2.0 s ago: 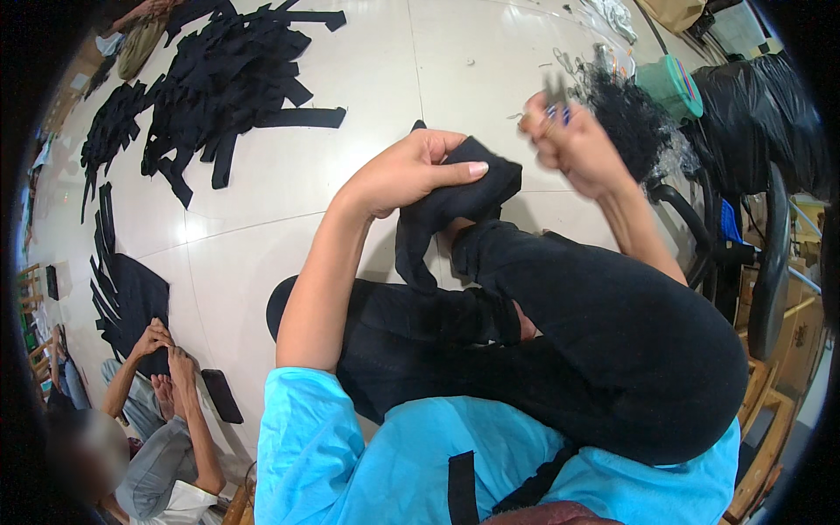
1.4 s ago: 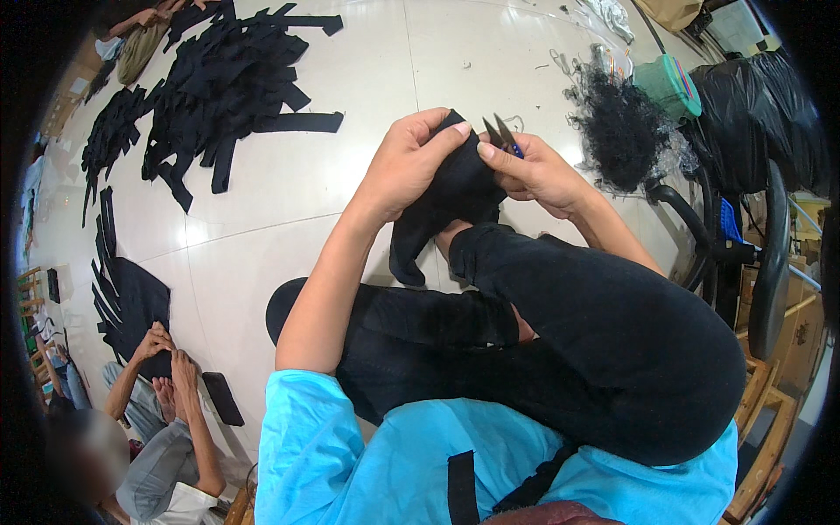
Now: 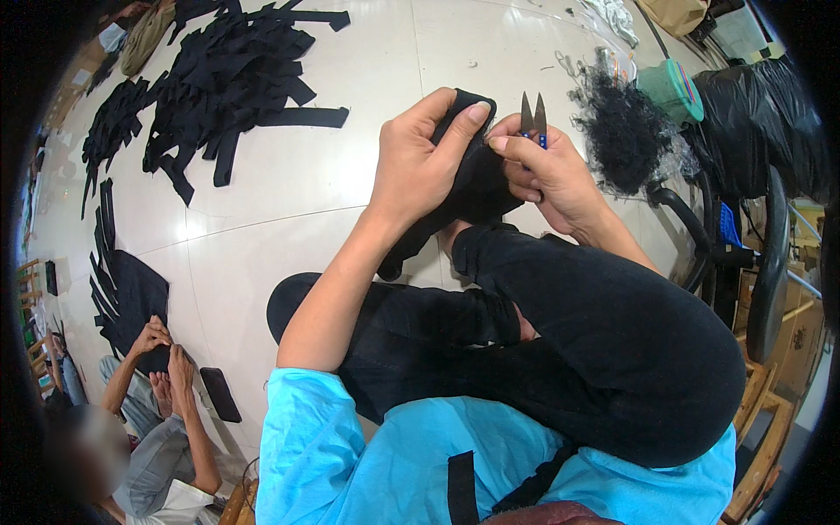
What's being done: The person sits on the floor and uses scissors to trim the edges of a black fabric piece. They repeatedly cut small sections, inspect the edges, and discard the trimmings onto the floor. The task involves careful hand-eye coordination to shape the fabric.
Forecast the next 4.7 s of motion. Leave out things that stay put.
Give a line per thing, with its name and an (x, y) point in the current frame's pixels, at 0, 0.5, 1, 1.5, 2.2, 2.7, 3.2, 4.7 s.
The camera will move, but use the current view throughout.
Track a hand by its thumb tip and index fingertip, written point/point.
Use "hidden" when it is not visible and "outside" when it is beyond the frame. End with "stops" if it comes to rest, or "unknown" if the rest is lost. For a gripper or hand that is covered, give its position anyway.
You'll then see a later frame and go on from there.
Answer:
blue-handled thread snips: (533, 127) (545, 121) (556, 128) (534, 146) (573, 120) (555, 114) (507, 133) (631, 77)
large slitted black fabric piece: (472, 184) (470, 182) (465, 188) (465, 186) (479, 189) (476, 178) (464, 188) (485, 129)
left hand: (480, 114)/(477, 123) (479, 111)/(470, 132) (486, 134)/(477, 137) (477, 116)/(479, 133) (500, 143)/(490, 147) (479, 134)/(468, 124) (477, 139)/(470, 133) (412, 157)/(436, 123)
right hand: (501, 140)/(494, 142) (514, 121)/(500, 130) (518, 129)/(515, 131) (491, 152)/(496, 141) (548, 112)/(540, 121) (533, 107)/(525, 122) (478, 152)/(516, 163) (586, 76)/(621, 101)

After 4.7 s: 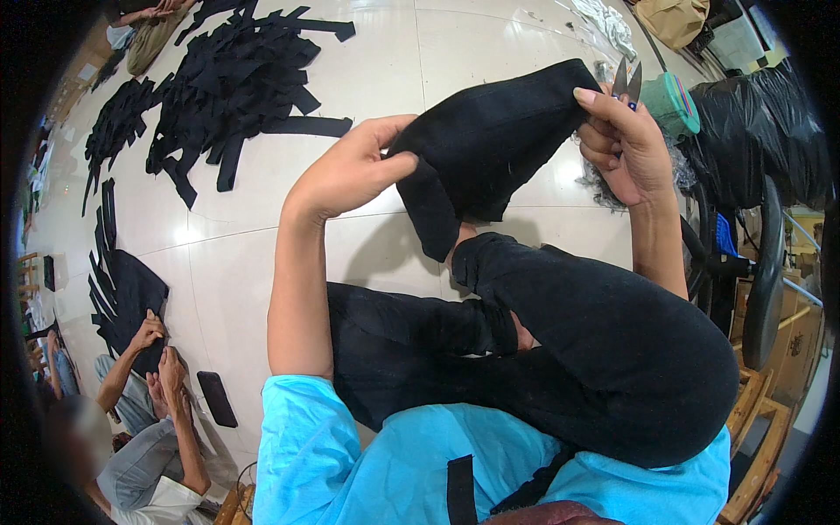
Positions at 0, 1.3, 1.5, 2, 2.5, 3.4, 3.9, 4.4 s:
blue-handled thread snips: (626, 94) (666, 121) (652, 128) hidden hidden (639, 115) (605, 124) (625, 133)
large slitted black fabric piece: (486, 144) (511, 146) (507, 136) (498, 146) (478, 145) (481, 138) (445, 139) (467, 142)
left hand: (415, 170)/(438, 138) (410, 152)/(415, 144) (373, 98)/(384, 84) (420, 135)/(405, 80) (405, 145)/(396, 103) (369, 125)/(361, 137) (329, 81)/(348, 85) (378, 87)/(371, 82)
right hand: (583, 94)/(616, 117) (605, 127)/(644, 140) (594, 140)/(633, 152) (623, 114)/(642, 130) (626, 108)/(641, 128) (608, 118)/(632, 141) (580, 148)/(599, 145) (592, 145)/(618, 156)

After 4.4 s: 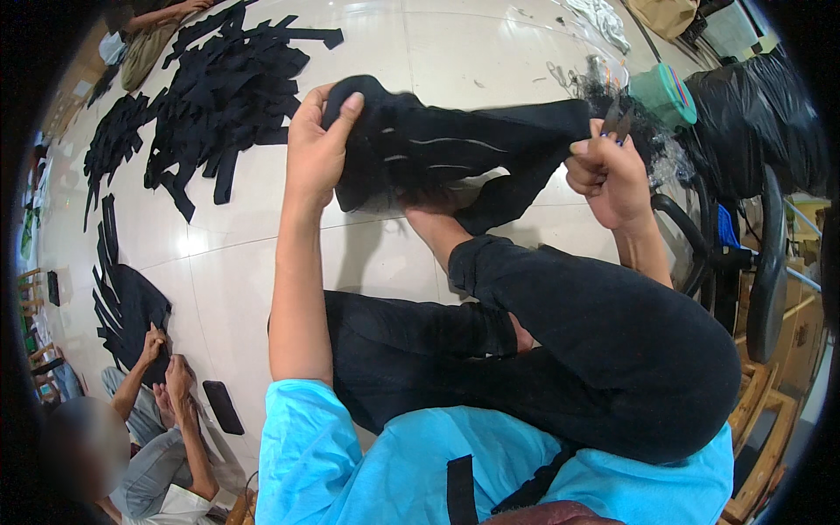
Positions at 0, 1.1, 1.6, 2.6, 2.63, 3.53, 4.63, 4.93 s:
blue-handled thread snips: (614, 129) (566, 163) (563, 148) (551, 101) (560, 101) (542, 152) (520, 150) (518, 148)
large slitted black fabric piece: (453, 147) (396, 149) (349, 165) (421, 216) (427, 221) (460, 176) (458, 196) (458, 198)
left hand: (362, 96)/(355, 91) (264, 92)/(273, 95) (251, 89)/(255, 94) (296, 120)/(347, 175) (333, 116)/(382, 168) (432, 111)/(436, 109) (440, 115)/(439, 115) (443, 118)/(443, 117)
right hand: (581, 143)/(608, 153) (536, 163)/(558, 185) (598, 173)/(607, 149) (512, 106)/(503, 110) (515, 107)/(506, 109) (515, 167)/(521, 148) (479, 173)/(470, 172) (477, 170)/(471, 171)

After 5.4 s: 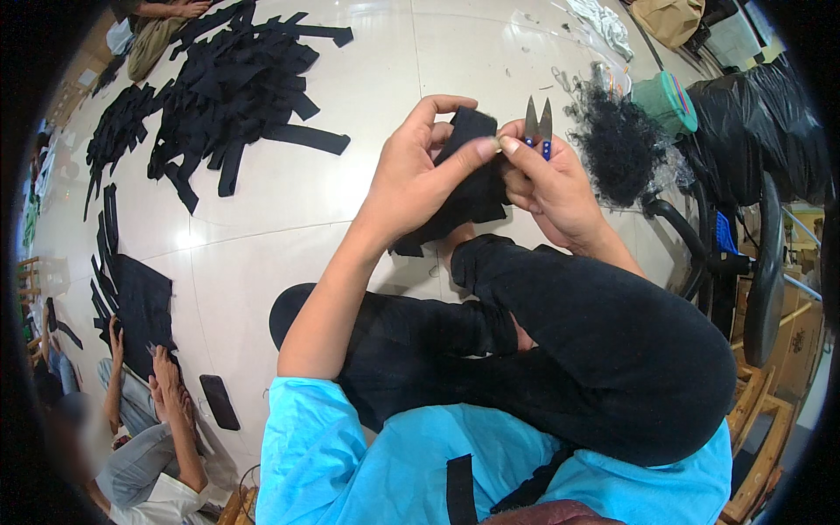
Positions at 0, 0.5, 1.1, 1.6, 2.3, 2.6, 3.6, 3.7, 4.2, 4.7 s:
blue-handled thread snips: (537, 134) (568, 126) (508, 159) (556, 130) (563, 128) (582, 121) (552, 133) (559, 135) (573, 126) (537, 138)
large slitted black fabric piece: (470, 194) (467, 196) (458, 199) (473, 178) (455, 193) (474, 173) (443, 196) (448, 192) (462, 183) (460, 206)
left hand: (480, 142)/(467, 110) (469, 166)/(459, 129) (471, 157)/(463, 120) (456, 145)/(441, 116) (432, 176)/(436, 150) (436, 144)/(451, 121) (440, 156)/(423, 160) (435, 147)/(421, 152) (462, 147)/(453, 147) (471, 153)/(458, 156)
right hand: (509, 142)/(499, 143) (542, 128)/(537, 126) (474, 174)/(480, 174) (521, 130)/(514, 136) (543, 132)/(545, 143) (562, 121)/(560, 133) (525, 141)/(533, 160) (530, 141)/(538, 161) (550, 130)/(552, 143) (528, 145)/(533, 156)

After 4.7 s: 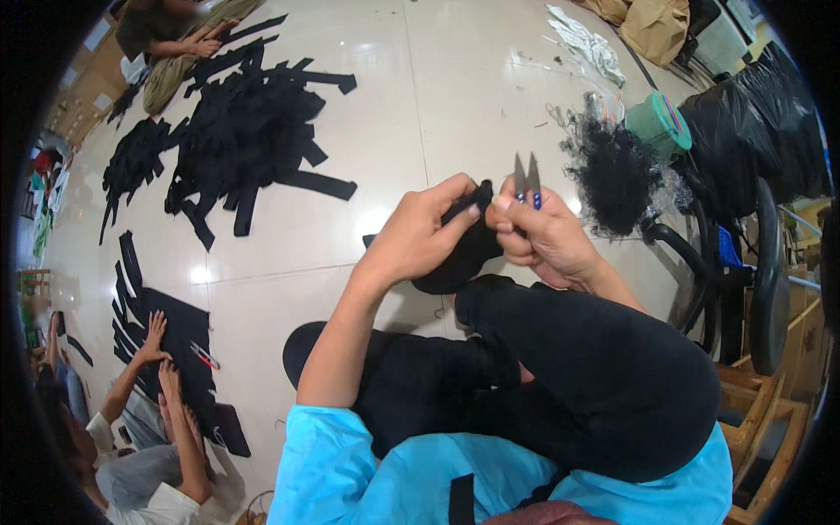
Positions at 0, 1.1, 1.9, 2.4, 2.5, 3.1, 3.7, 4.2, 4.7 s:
blue-handled thread snips: (528, 188) (514, 214) (567, 221) (567, 218) (571, 214) (551, 213) (532, 212) (451, 292) hidden
large slitted black fabric piece: (466, 249) (456, 238) (442, 239) (442, 239) (442, 239) (335, 188) (237, 297) (245, 448) (272, 498)
narrow black fabric strip: hidden (422, 180) (198, 214) hidden hidden hidden hidden hidden hidden
left hand: (468, 205)/(457, 207) (421, 193)/(431, 188) (133, 134)/(144, 123) (234, 103)/(229, 104) (327, 139)/(318, 134) (249, 160)/(260, 146) (82, 268)/(86, 237) (126, 489)/(111, 466) unknown
right hand: (519, 194)/(525, 204) (477, 217)/(474, 173) (556, 233)/(558, 232) (552, 225)/(557, 224) (558, 221)/(562, 218) (586, 201)/(587, 196) (479, 219)/(473, 211) (383, 121)/(378, 106) (645, 196)/(636, 190)

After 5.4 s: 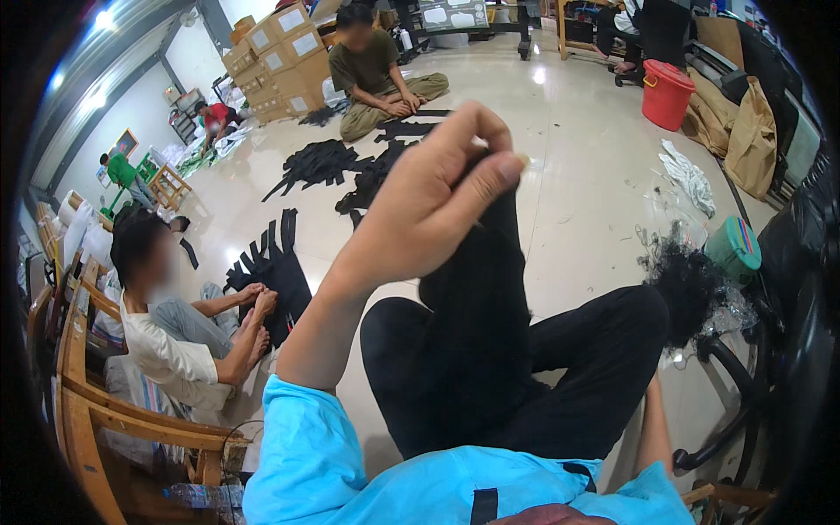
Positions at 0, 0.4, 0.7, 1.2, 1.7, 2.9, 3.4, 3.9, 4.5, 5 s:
blue-handled thread snips: hidden hidden (597, 192) (621, 199) hidden (538, 224) (543, 214) (514, 241) stops
large slitted black fabric piece: (475, 295) (542, 245) (494, 211) (472, 191) (491, 266) (494, 279) (495, 275) (495, 281) (498, 281) (502, 285)
left hand: (515, 168)/(501, 167) (641, 154)/(634, 140) (530, 49)/(532, 42) (308, 73)/(309, 74) (469, 249)/(461, 214) (501, 223)/(507, 231) (491, 217)/(501, 224) (488, 220)/(498, 229) (491, 219)/(504, 228) (501, 226)/(509, 236)
right hand: (637, 336)/(641, 334) (656, 226)/(638, 223) (571, 227)/(558, 216) (600, 218)/(597, 209) (527, 217)/(523, 219) (514, 227)/(515, 231) (530, 212)/(525, 218) (519, 220)/(495, 242) (520, 222)/(496, 244) (522, 220)/(507, 244)

